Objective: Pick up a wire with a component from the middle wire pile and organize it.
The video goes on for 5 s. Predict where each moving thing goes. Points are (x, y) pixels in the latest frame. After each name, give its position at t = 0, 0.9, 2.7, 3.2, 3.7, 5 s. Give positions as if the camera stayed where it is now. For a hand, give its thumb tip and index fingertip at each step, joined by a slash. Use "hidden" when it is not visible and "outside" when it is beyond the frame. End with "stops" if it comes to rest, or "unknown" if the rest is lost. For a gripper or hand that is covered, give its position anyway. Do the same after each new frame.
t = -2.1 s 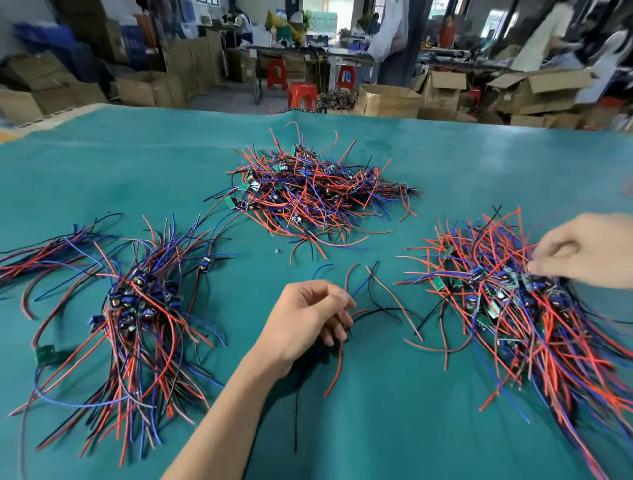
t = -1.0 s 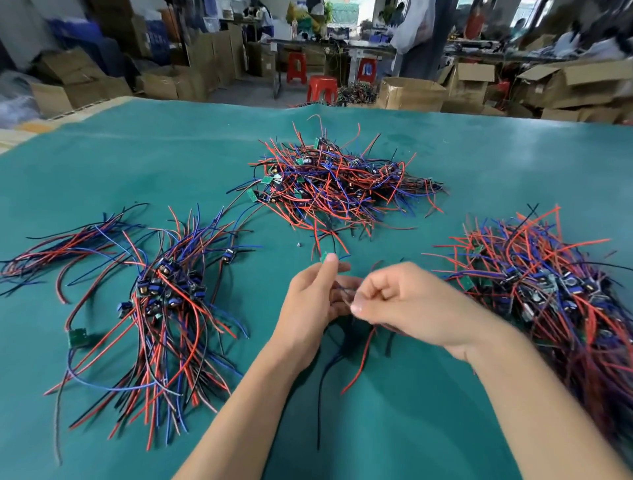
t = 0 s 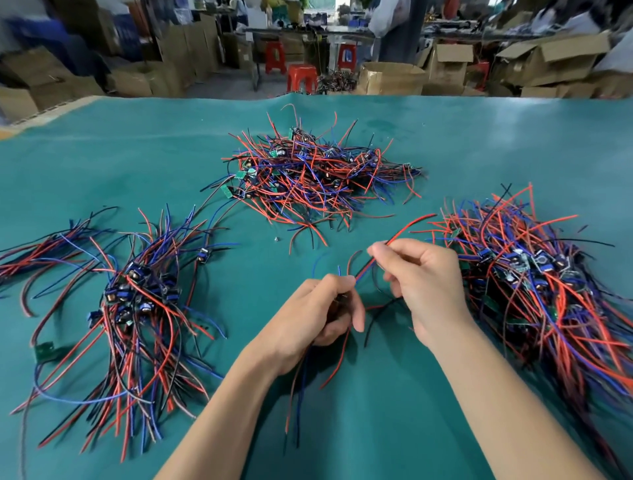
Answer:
wired circuit component: (343, 292) (327, 279) (161, 183) hidden hidden hidden
wired circuit component: hidden hidden hidden hidden (340, 216) (415, 243)
left hand: (353, 278)/(360, 326) (337, 254)/(329, 301) unknown
right hand: (375, 245)/(372, 254) (396, 228)/(371, 241) (136, 161)/(164, 183) (316, 212)/(315, 211) (338, 226)/(338, 215) (402, 252)/(417, 235)

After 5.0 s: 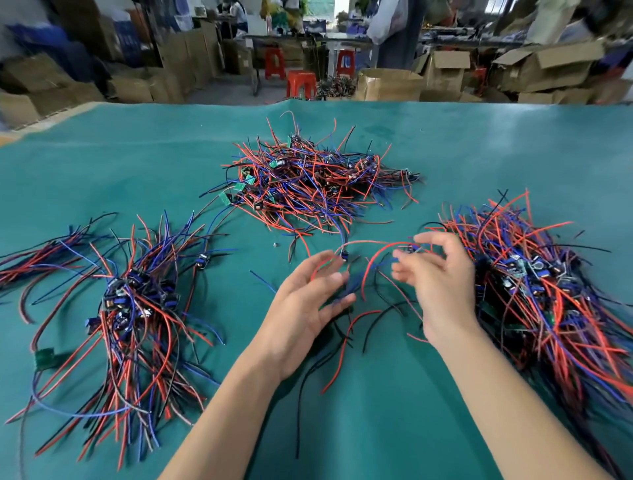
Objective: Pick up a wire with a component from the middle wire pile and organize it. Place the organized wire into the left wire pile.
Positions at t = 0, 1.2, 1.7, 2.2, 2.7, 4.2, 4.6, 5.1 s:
wired circuit component: (413, 248) (355, 284) (363, 282) (368, 292) (369, 291) (173, 220) hidden hidden
wired circuit component: (343, 254) (343, 254) (343, 254) (343, 254) (343, 254) hidden (343, 265) (431, 232)
left hand: (344, 282)/(342, 256) (355, 300)/(367, 300) (367, 294)/(363, 308) (368, 305)/(369, 321) (366, 302)/(369, 318) (348, 306)/(362, 290) (342, 297)/(340, 284) (338, 281)/(346, 271)
right hand: (400, 257)/(416, 241) (357, 285)/(361, 274) (366, 265)/(370, 272) (408, 246)/(403, 255) (466, 229)/(450, 232) (160, 203)/(202, 222) (335, 261)/(353, 252) (419, 240)/(426, 235)

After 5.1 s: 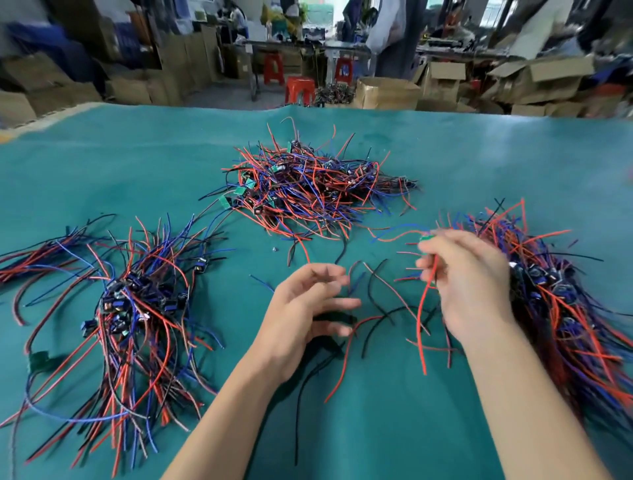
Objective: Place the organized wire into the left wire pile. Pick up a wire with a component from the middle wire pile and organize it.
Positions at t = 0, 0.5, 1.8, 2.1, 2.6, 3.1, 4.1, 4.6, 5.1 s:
wired circuit component: (428, 240) (336, 275) (372, 305) (366, 299) (347, 282) (470, 199) hidden hidden hidden
wired circuit component: hidden hidden hidden hidden hidden hidden (270, 204) (302, 210) (339, 270)
left hand: (337, 286)/(345, 276) (338, 283)/(345, 294) (360, 307)/(374, 324) (355, 301)/(366, 316) (345, 283)/(347, 308) (357, 312)/(372, 327) (347, 311)/(363, 319) (344, 305)/(351, 296) (333, 276)/(347, 283)
right hand: (417, 247)/(424, 242) (344, 277)/(341, 269) (427, 243)/(424, 241) (478, 233)/(473, 232) (340, 269)/(339, 270) (470, 195)/(470, 195) (274, 231)/(277, 228) (310, 221)/(301, 220) (356, 290)/(349, 285)

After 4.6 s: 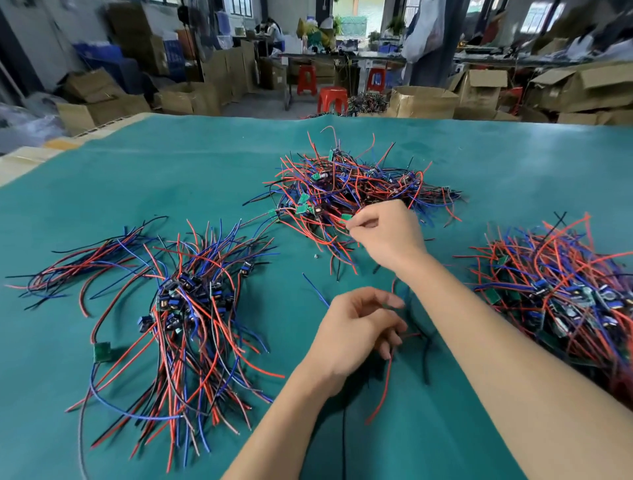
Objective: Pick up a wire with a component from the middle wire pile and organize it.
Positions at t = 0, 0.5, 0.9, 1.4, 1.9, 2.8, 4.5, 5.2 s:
wired circuit component: (347, 219) (386, 282) (383, 297) (399, 301) (403, 315) (384, 293) (215, 271) (215, 271)
left hand: (391, 319)/(398, 310) (381, 288)/(395, 296) (379, 300)/(405, 308) (409, 296)/(420, 334) (418, 309)/(421, 346) (385, 322)/(402, 322) (400, 337)/(405, 342) (379, 298)/(390, 288)
right hand: (354, 230)/(345, 229) (406, 304)/(399, 299) (409, 295)/(404, 302) (396, 297)/(392, 302) (487, 256)/(480, 262) (384, 302)/(386, 291) (292, 219)/(292, 204) (406, 263)/(408, 248)

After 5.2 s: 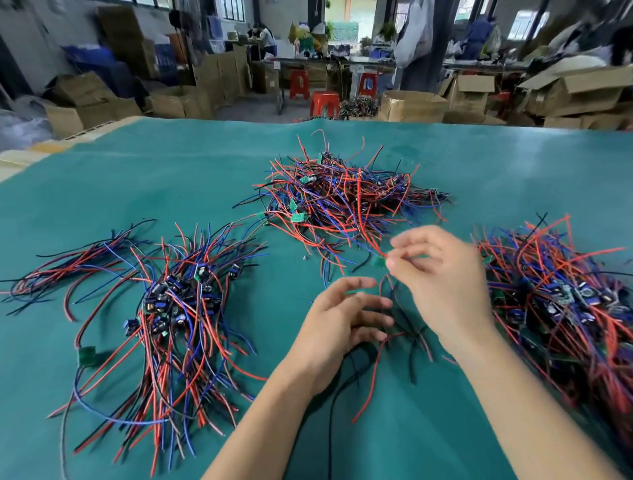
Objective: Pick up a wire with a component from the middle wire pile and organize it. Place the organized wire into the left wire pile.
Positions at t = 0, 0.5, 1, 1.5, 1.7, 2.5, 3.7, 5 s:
wired circuit component: (382, 260) (379, 290) (373, 285) (373, 285) (370, 281) (390, 299) (458, 260) hidden
left hand: (366, 298)/(377, 287) (374, 297)/(381, 292) (369, 294)/(379, 290) (375, 303)/(372, 290) (371, 297)/(371, 288) (379, 308)/(384, 308) (396, 324)/(399, 337) (378, 321)/(390, 328)
right hand: (392, 263)/(393, 248) (387, 294)/(393, 273) (375, 309)/(380, 284) (405, 272)/(421, 256) (404, 271)/(407, 268) (397, 307)/(392, 293) (464, 254)/(459, 248) (311, 233)/(297, 220)

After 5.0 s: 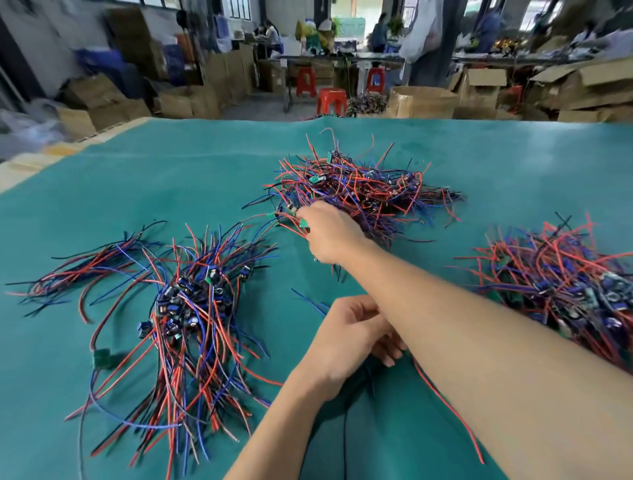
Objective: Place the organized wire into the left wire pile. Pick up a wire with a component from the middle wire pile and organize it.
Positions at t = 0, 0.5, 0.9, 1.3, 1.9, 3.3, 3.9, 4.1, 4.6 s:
wired circuit component: (304, 222) (374, 237) (385, 294) (396, 296) (391, 291) (409, 300) (440, 267) (469, 267) (416, 197)
left hand: (391, 325)/(404, 332) (376, 295)/(386, 293) (373, 281)/(389, 308) (397, 302)/(396, 323) (384, 303)/(395, 318) (399, 305)/(411, 333) (397, 307)/(411, 338) (407, 316)/(416, 348) (402, 308)/(417, 334)
right hand: (321, 234)/(307, 220) (378, 250)/(372, 230) (380, 304)/(383, 296) (391, 283)/(390, 287) (396, 278)/(395, 290) (494, 250)/(459, 258) (423, 266)/(423, 268) (456, 258)/(457, 261) (407, 208)/(398, 199)

